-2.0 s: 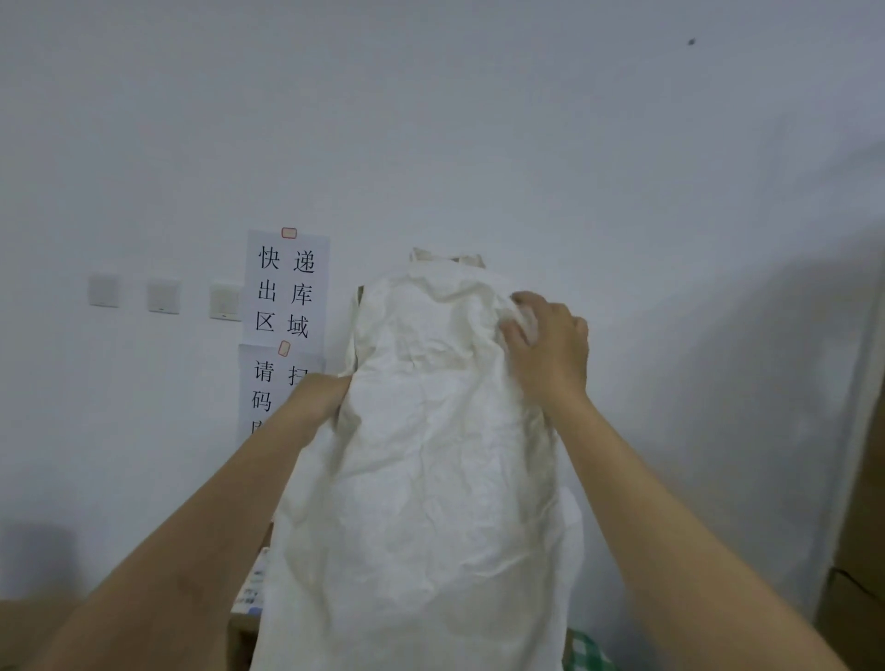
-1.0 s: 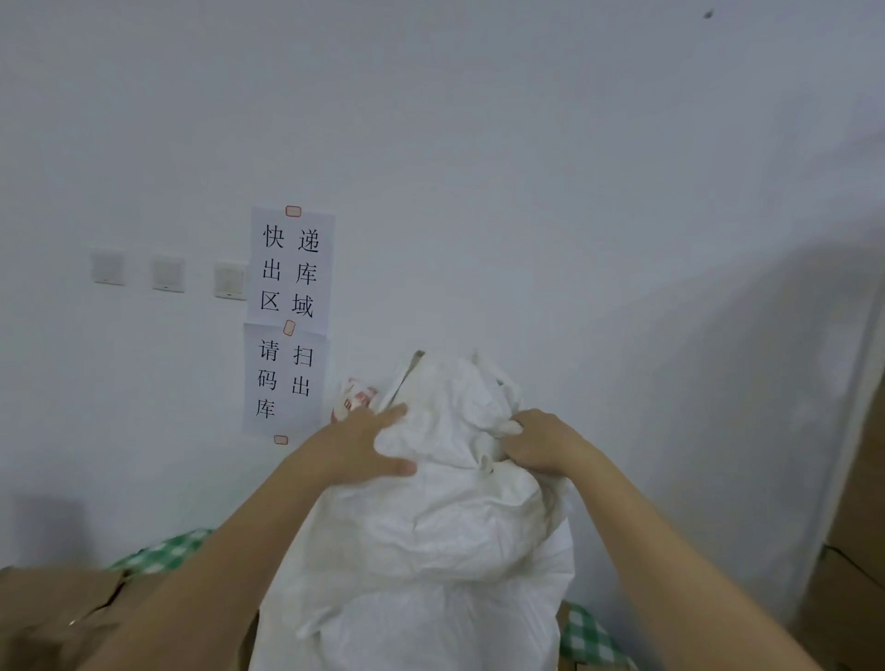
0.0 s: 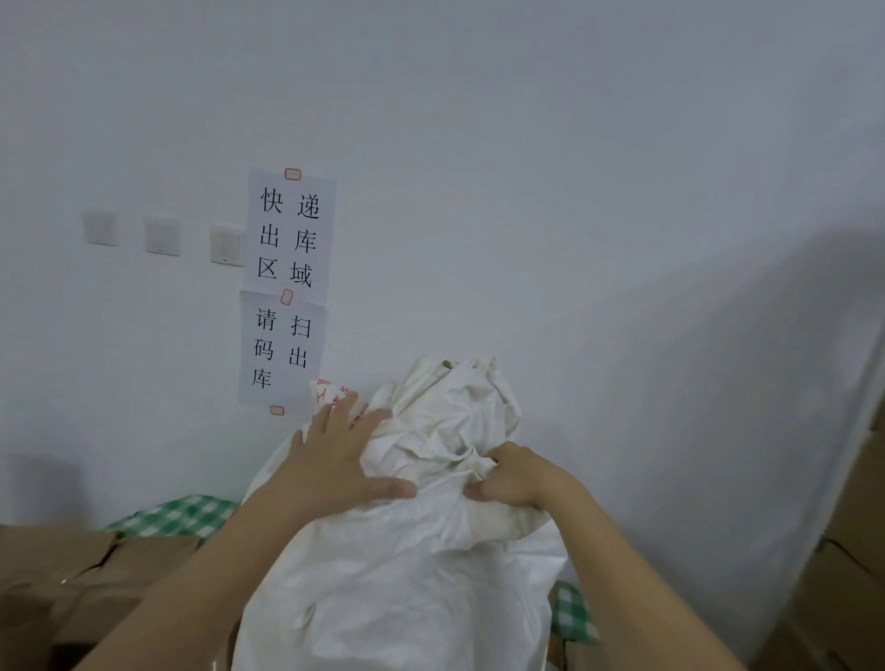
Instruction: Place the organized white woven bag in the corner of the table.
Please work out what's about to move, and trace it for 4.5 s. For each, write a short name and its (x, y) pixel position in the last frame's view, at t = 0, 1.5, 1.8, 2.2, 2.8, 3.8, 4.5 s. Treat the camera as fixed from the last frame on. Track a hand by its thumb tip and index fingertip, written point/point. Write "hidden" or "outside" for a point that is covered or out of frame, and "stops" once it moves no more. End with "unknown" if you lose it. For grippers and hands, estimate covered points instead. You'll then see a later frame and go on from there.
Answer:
white woven bag with red print: (415, 533) (420, 540) (413, 560) (424, 497) (421, 465) (433, 402) (456, 433)
left hand: (423, 491)/(387, 406) (397, 497)/(379, 495) (393, 500)/(379, 480) (392, 402)/(373, 395) (400, 344)/(392, 335) (418, 260)/(403, 256) (423, 303)/(422, 286)
right hand: (461, 485)/(482, 460) (469, 531)/(485, 516) (468, 529)/(489, 518) (478, 433)/(487, 430) (481, 392)/(494, 388) (501, 324)/(515, 326) (519, 344)/(534, 341)

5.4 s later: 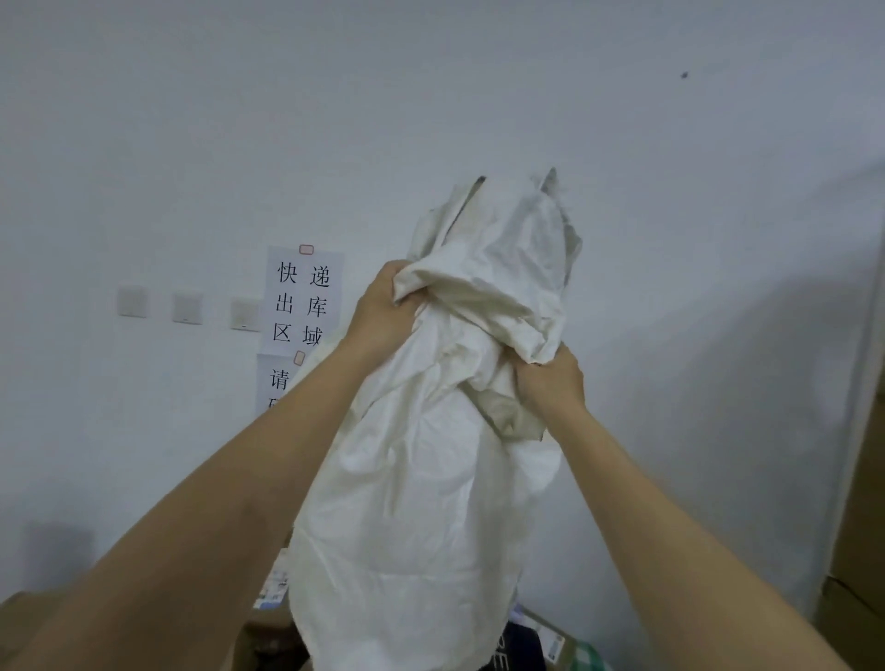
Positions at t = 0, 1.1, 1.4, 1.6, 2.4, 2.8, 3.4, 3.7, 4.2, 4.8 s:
white woven bag with red print: (436, 429) (430, 562) (418, 591) (419, 590) (390, 578) stops
left hand: (420, 282)/(418, 265) (412, 424)/(399, 405) (407, 456)/(379, 433) (424, 458)/(393, 421) (436, 507)/(436, 492) (440, 609)/(448, 595) outside outside outside outside
right hand: (521, 341)/(526, 338) (512, 479)/(549, 438) (530, 494)/(560, 472) (518, 502)/(547, 464) (486, 540)/(484, 510) (483, 664)/(466, 633) outside outside outside outside

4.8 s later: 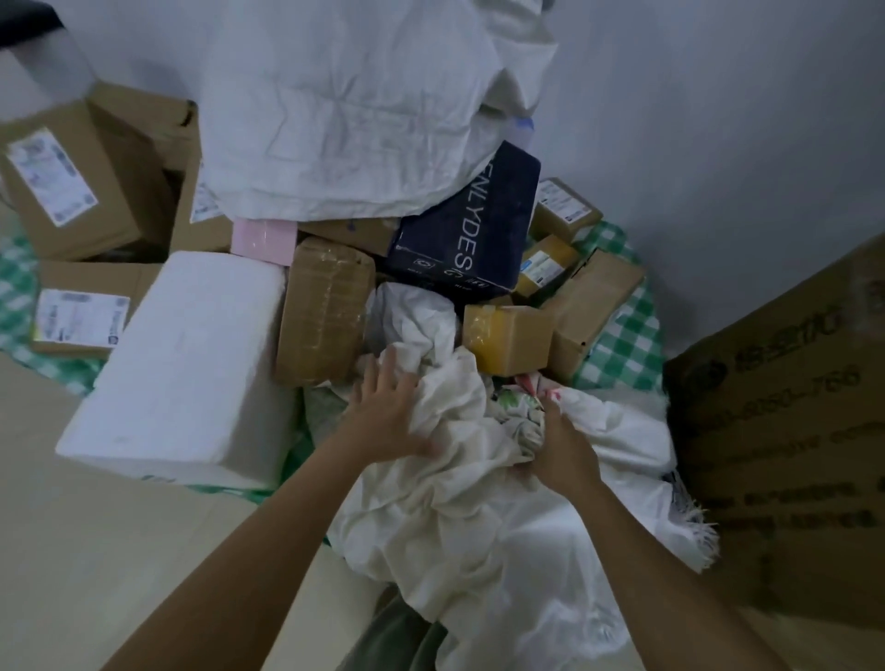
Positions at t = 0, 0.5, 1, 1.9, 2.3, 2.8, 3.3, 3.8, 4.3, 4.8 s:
frayed white woven bag: (505, 505) (497, 508) (505, 504) (533, 543) (558, 545) (638, 508) (595, 436) (573, 432) (583, 415) (586, 486)
left hand: (446, 447)/(413, 379) (439, 426)/(421, 397) (450, 431)/(437, 402) (467, 375)/(435, 340) (484, 331)/(460, 320) (520, 252)/(505, 261) (601, 151)/(548, 190) (568, 237)/(552, 242) (564, 376)/(605, 117) (577, 397)/(597, 279)
right hand: (510, 449)/(542, 389) (495, 469)/(564, 389) (473, 460)/(512, 408) (551, 440)/(542, 416) (587, 399)/(584, 376) (678, 333)/(719, 370) (644, 292)/(682, 195) (572, 307)/(579, 247) (669, 252)/(662, 269) (609, 325)/(583, 316)

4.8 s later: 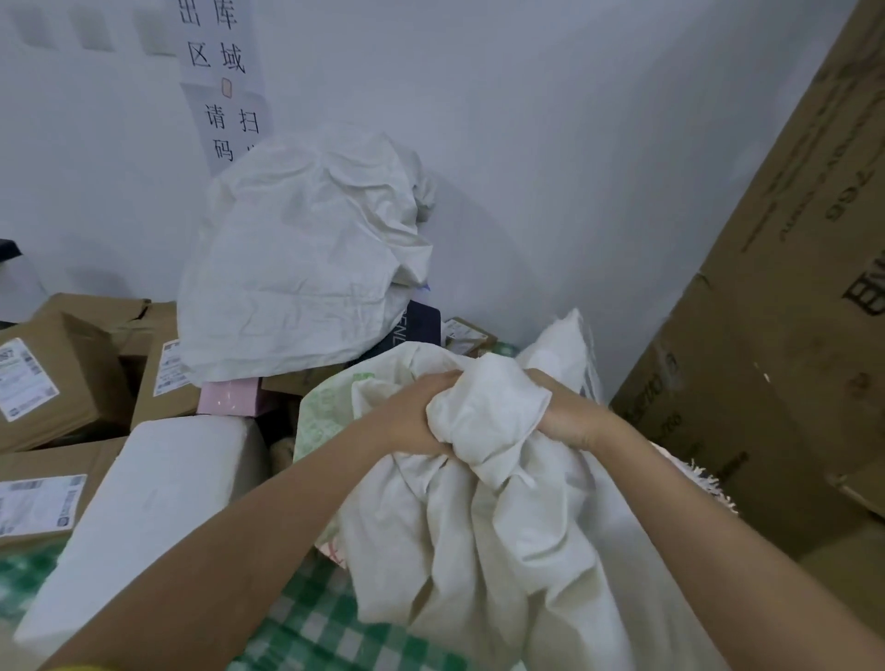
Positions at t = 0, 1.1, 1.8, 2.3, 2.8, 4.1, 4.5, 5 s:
frayed white woven bag: (491, 498) (470, 414) (592, 314) (566, 347) (557, 376) (545, 349) stops
left hand: (481, 452)/(479, 379) (465, 367)/(455, 342) (534, 281)/(511, 259) (498, 321)/(496, 314) (495, 321)/(495, 323) (529, 315)/(513, 282) (540, 305)/(537, 300) (539, 297)/(515, 286)
right hand: (488, 403)/(473, 401) (505, 403)/(516, 347) (574, 272)/(623, 251) (560, 324)/(592, 308) (559, 343)/(577, 340) (527, 343)/(558, 320) (532, 337)/(566, 300) (549, 311)/(561, 305)

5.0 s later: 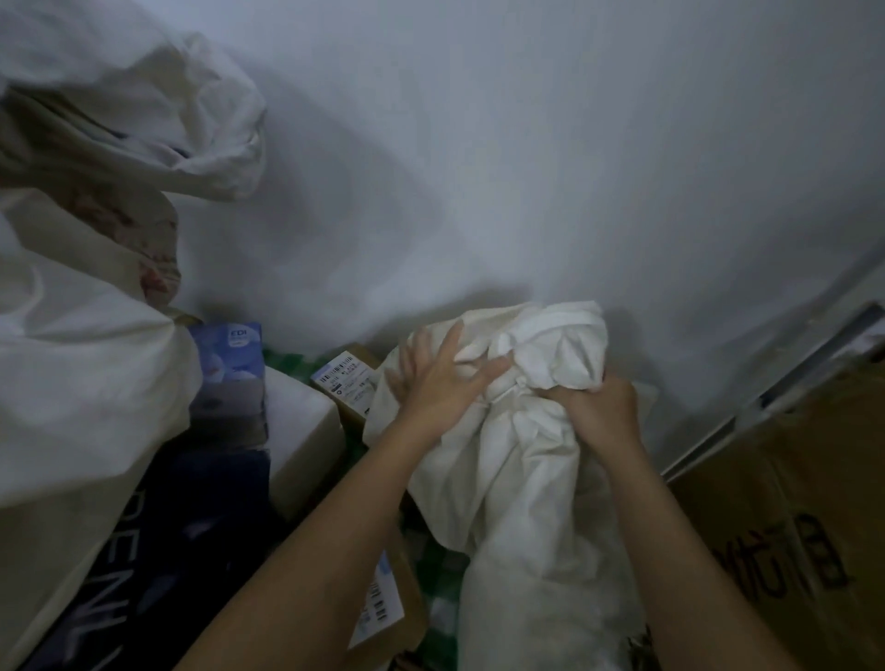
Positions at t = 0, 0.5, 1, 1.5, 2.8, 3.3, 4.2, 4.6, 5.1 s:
white woven bag with red print: (83, 304) (83, 304) (83, 304) (83, 304) (83, 304) (83, 304) (83, 304) outside (64, 361)
frayed white woven bag: (519, 463) (516, 459) (513, 458) (511, 458) (511, 464) (514, 504) outside stops
left hand: (512, 361)/(464, 318) (503, 425)/(482, 347) (495, 428)/(482, 370) (490, 428)/(477, 382) (490, 427)/(470, 381) (449, 429)/(436, 374) unknown
right hand: (532, 380)/(557, 367) (525, 435)/(595, 375) (513, 529)/(518, 490) (486, 521)/(488, 472) (476, 496)/(512, 408) (490, 439)/(503, 390) unknown

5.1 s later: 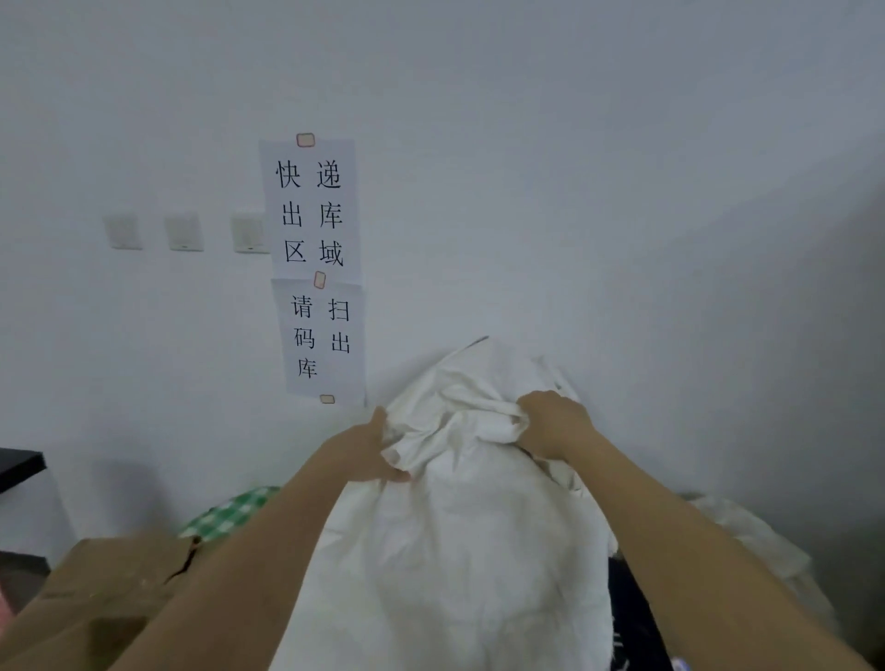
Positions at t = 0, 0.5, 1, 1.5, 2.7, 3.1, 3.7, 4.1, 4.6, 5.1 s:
white woven bag with red print: (456, 512) (472, 424) (633, 379) (792, 378) (692, 543) (681, 577) (718, 587) (736, 583) (734, 574) (728, 567)
left hand: (411, 474)/(379, 399) (473, 353)/(398, 280) (712, 370)/(602, 313) (860, 384)/(771, 375) (796, 564)/(769, 512) (756, 609)/(744, 603) (782, 543)/(715, 501) (794, 490)/(771, 503) (762, 459)/(763, 479) (740, 462)/(742, 500)
right hand: (512, 424)/(522, 419) (629, 322)/(631, 322) outside outside outside/(822, 614) (781, 586)/(759, 509) (774, 480)/(783, 483) (782, 460)/(788, 437) (835, 518)/(808, 447) (817, 482)/(775, 466)

